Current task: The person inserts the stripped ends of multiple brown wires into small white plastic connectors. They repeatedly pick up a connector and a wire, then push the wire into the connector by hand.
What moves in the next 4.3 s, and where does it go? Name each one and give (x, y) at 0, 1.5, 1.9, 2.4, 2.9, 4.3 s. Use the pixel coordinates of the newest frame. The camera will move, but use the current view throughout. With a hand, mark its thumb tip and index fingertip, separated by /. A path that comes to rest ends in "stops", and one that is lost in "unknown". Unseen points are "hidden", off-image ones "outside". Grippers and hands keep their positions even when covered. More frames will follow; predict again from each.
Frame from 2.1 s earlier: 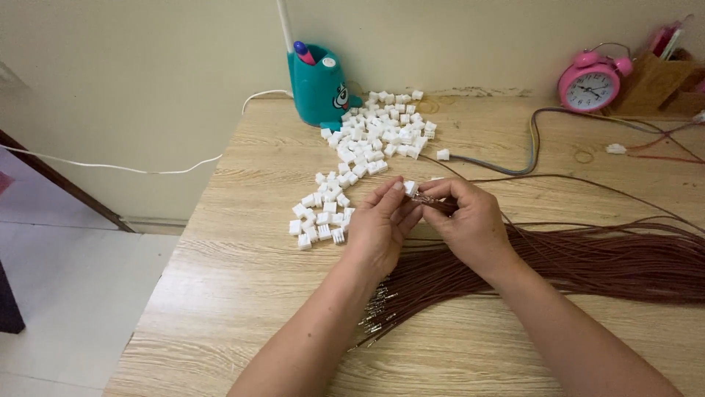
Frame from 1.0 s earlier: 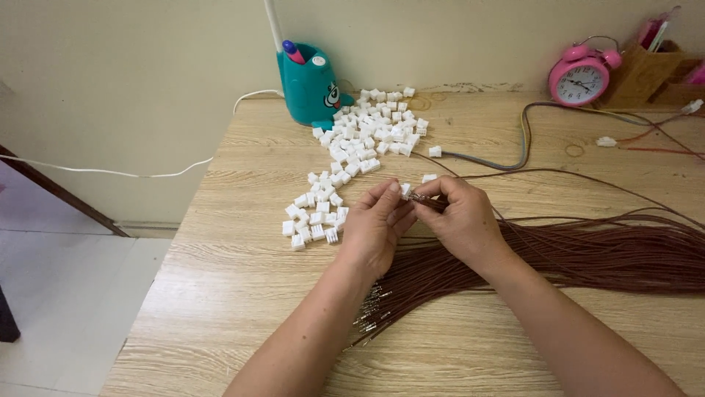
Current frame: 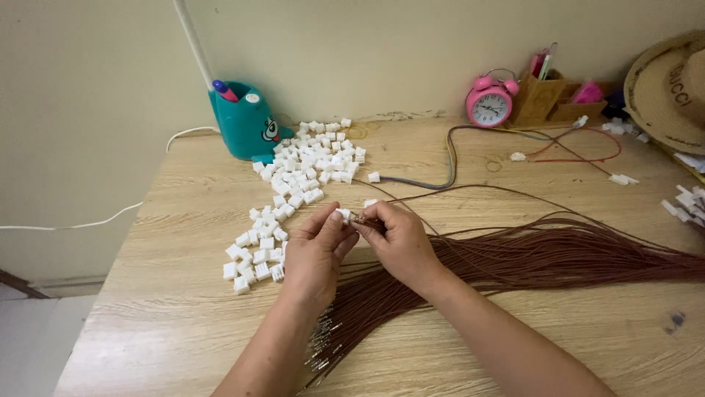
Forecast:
white plastic connector: (343, 215) (379, 245) stops
small bunch of brown wires: (368, 223) (386, 203) (372, 214) (397, 216) (419, 190) (411, 207)
large bundle of brown wires: (501, 258) (501, 258) (501, 258) (501, 258) (501, 258) (527, 232)
left hand: (338, 212)/(338, 205) (296, 245)/(290, 241) (325, 248)/(332, 239) (361, 247)/(364, 234) (429, 274)/(439, 264) outside
right hand: (359, 222)/(359, 222) (369, 205)/(376, 198) (354, 222)/(360, 222) (388, 221)/(392, 219) (407, 198)/(407, 184) (409, 206)/(409, 191)

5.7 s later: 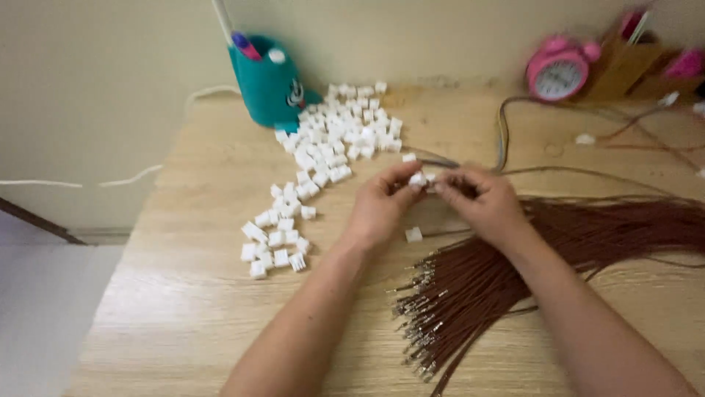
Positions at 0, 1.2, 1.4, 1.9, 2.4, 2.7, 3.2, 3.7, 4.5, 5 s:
white plastic connector: (418, 180) (420, 188) (420, 186) (419, 196) (420, 201) (420, 200) (420, 206) (418, 201) (421, 203) (422, 206)
small bunch of brown wires: (454, 185) (461, 197) (461, 197) (460, 202) (470, 206) (469, 211) (464, 214) (472, 209) (472, 213) (468, 216)
left hand: (419, 194)/(417, 169) (425, 205)/(421, 176) (427, 196)/(423, 173) (430, 211)/(426, 189) (434, 219)/(429, 191) (430, 215)/(425, 185) (429, 217)/(425, 192) (427, 215)/(422, 185) (421, 214)/(425, 186) (421, 216)/(428, 188)
right hand: (435, 192)/(437, 183) (445, 203)/(448, 194) (443, 206)/(447, 196) (440, 209)/(443, 204) (447, 207)/(452, 206) (445, 209)/(450, 210) (443, 215)/(445, 211) (450, 210)/(449, 203) (450, 212)/(451, 204) (447, 216)/(451, 209)

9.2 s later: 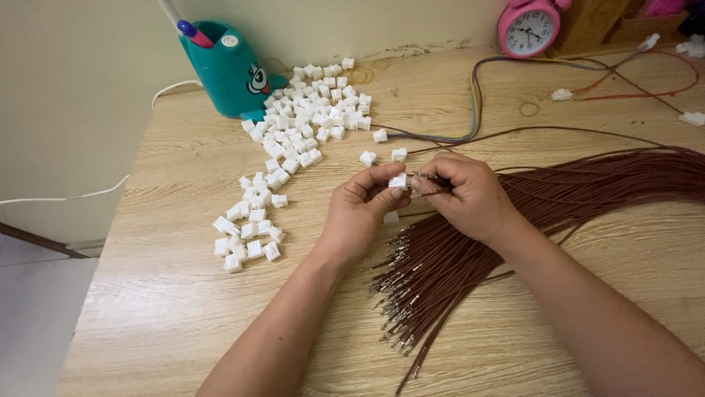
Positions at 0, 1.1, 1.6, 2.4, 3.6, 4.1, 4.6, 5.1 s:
white plastic connector: (398, 182) (397, 173) (377, 174) (403, 169) (412, 170) (415, 173) (417, 174) (391, 170)
small bunch of brown wires: (435, 184) (437, 175) (474, 183) (452, 166) (442, 165) (443, 169) (447, 166) (447, 180)
left hand: (401, 190)/(401, 168) (397, 186)/(395, 164) (382, 199)/(384, 183) (400, 182)/(398, 156) (405, 181)/(405, 160) (412, 184)/(409, 162) (418, 188)/(413, 163) (397, 178)/(390, 151)
right hand: (415, 177)/(420, 187) (419, 171)/(421, 180) (456, 170)/(461, 188) (430, 168)/(436, 189) (428, 165)/(438, 180) (425, 171)/(437, 179) (432, 168)/(433, 176) (424, 173)/(420, 170)

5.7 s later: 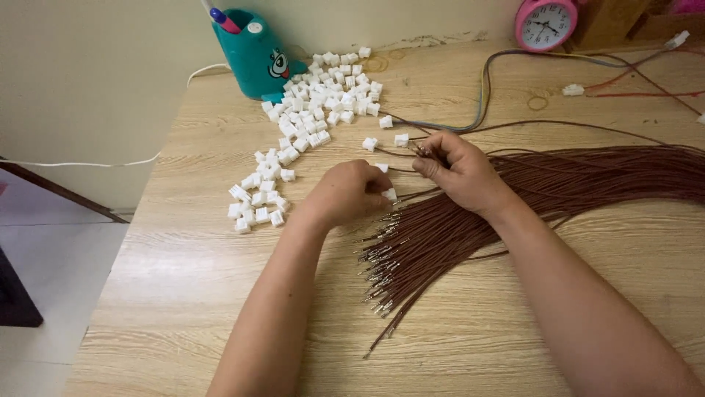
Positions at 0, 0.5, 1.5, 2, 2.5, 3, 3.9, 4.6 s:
white plastic connector: (389, 195) (385, 166) (385, 166) hidden hidden hidden hidden hidden
white plastic connector: hidden hidden (371, 139) (394, 146) (401, 148) stops
small bunch of brown wires: (432, 156) (417, 178) (430, 148) (436, 146) (436, 153) (437, 156) (432, 158) (441, 154)
left hand: (391, 207)/(389, 188) (349, 164)/(353, 147) (371, 149)/(365, 131) (386, 140)/(390, 144) (391, 143)/(400, 142) (396, 143)/(399, 142) (399, 147)/(399, 147) (392, 147)/(398, 142)
right hand: (415, 161)/(422, 156) (408, 189)/(405, 180) (423, 155)/(425, 145) (416, 148)/(420, 149) (416, 158)/(420, 150) (421, 163)/(426, 155) (420, 160)/(422, 153) (426, 151)/(431, 155)

